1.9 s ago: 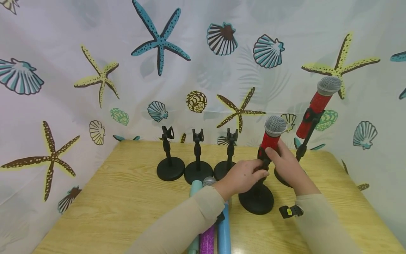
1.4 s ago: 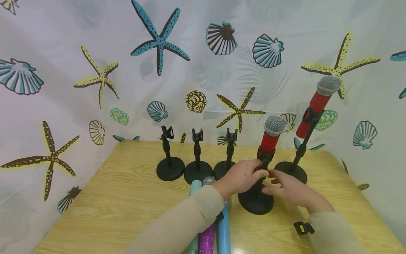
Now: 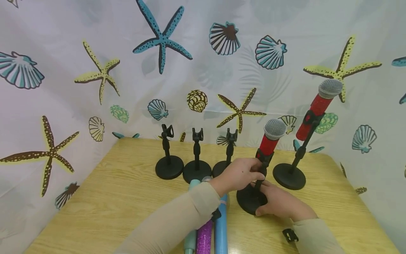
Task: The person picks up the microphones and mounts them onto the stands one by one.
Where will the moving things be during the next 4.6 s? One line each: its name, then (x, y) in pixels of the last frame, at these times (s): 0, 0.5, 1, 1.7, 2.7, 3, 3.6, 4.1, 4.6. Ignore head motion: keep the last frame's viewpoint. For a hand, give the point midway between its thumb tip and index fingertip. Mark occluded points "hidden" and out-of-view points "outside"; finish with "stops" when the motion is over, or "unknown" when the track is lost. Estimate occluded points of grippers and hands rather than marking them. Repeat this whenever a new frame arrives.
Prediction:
red glitter microphone: (268, 145) (267, 146) (266, 145) (268, 137) (274, 123) stops
left hand: (262, 171) (262, 171) (263, 169) (263, 162) (270, 150) stops
right hand: (252, 196) (253, 198) (255, 176) (258, 171) stops

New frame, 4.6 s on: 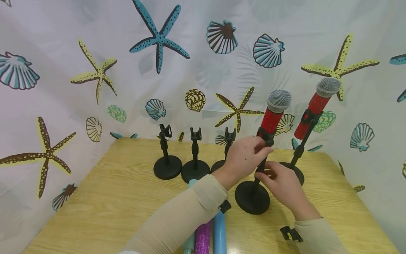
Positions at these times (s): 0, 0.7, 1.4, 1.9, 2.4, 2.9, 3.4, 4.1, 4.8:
red glitter microphone: (271, 121) (272, 121) (271, 123) (271, 123) (271, 123) (276, 114) (276, 110) stops
black round-base microphone stand: (257, 181) (254, 176) (259, 174) (258, 173) (258, 173) (262, 163) (264, 156) (266, 157) (256, 151)
left hand: (267, 149) (267, 150) (256, 166) (247, 200) (247, 209) (253, 196) (255, 188) (256, 185) (233, 174)
right hand: (256, 169) (256, 170) (256, 173) (254, 194) (254, 199) (258, 189) (260, 183) (259, 183) (245, 187)

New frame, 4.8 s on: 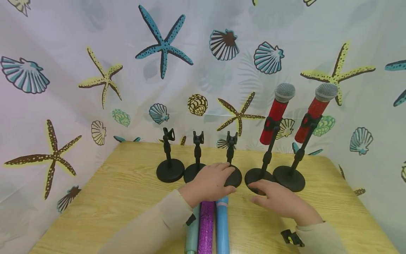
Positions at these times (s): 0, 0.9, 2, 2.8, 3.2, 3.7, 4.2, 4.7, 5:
light blue microphone: (222, 225) (221, 221) (246, 180) (257, 162) (257, 161) (256, 159) (250, 145) (242, 139) (237, 140)
black round-base microphone stand: (230, 155) (230, 155) (230, 155) (230, 153) (229, 159) (233, 167) (233, 177) (232, 181) (232, 182)
left hand: (235, 176) (209, 177) (220, 166) (233, 147) (233, 150) (236, 159) (236, 167) (235, 170) (235, 171)
right hand: (247, 189) (224, 211) (244, 165) (254, 153) (254, 153) (253, 151) (250, 141) (242, 137) (239, 137)

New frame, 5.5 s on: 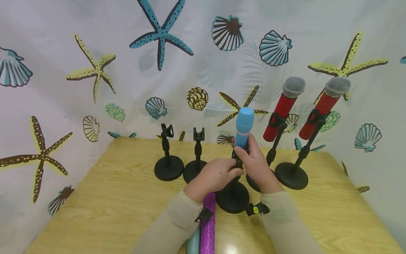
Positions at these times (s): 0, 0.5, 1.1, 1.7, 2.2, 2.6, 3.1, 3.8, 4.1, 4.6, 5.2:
light blue microphone: (242, 136) (242, 135) (242, 142) stops
right hand: (237, 138) (237, 138) (233, 144) (236, 143) (241, 167) (234, 194) (234, 195) (234, 195) (234, 194) (234, 192) (233, 171)

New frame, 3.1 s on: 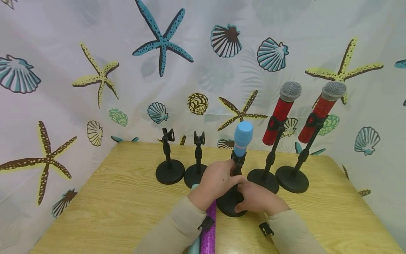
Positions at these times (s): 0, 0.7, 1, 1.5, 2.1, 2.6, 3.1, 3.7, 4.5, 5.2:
light blue microphone: (240, 147) (241, 147) (241, 148) (241, 147) (241, 147) (241, 146) (242, 130) (242, 127) stops
black round-base microphone stand: (235, 188) (235, 187) (235, 187) (235, 187) (234, 186) (234, 185) (236, 177) (237, 174) stops
left hand: (240, 174) (240, 174) (239, 173) (239, 172) (239, 170) (238, 168) (242, 154) (242, 150) stops
right hand: (234, 198) (234, 198) (234, 197) (234, 195) (232, 174) (232, 173) (234, 177) (232, 176) (235, 174) (236, 174)

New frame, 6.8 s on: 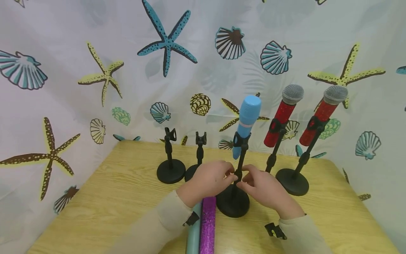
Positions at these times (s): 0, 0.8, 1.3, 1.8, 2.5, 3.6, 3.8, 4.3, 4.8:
light blue microphone: (245, 128) (244, 128) (246, 120) (244, 114) stops
black round-base microphone stand: (238, 175) (237, 176) (238, 166) (237, 158) stops
purple glitter microphone: (208, 224) (208, 224) (208, 224) (208, 224) (208, 224) (201, 224) (200, 225) (202, 221) (221, 199)
mint green microphone: (194, 230) (194, 230) (194, 230) (194, 230) (194, 230) (194, 230) (183, 225) (171, 223) (185, 222)
left hand: (235, 174) (225, 217) (227, 203) (228, 191) (228, 187) (191, 179) (191, 177) (192, 172) (196, 156)
right hand: (238, 174) (236, 210) (237, 196) (237, 187) (235, 187) (211, 206) (208, 208) (206, 202) (224, 176)

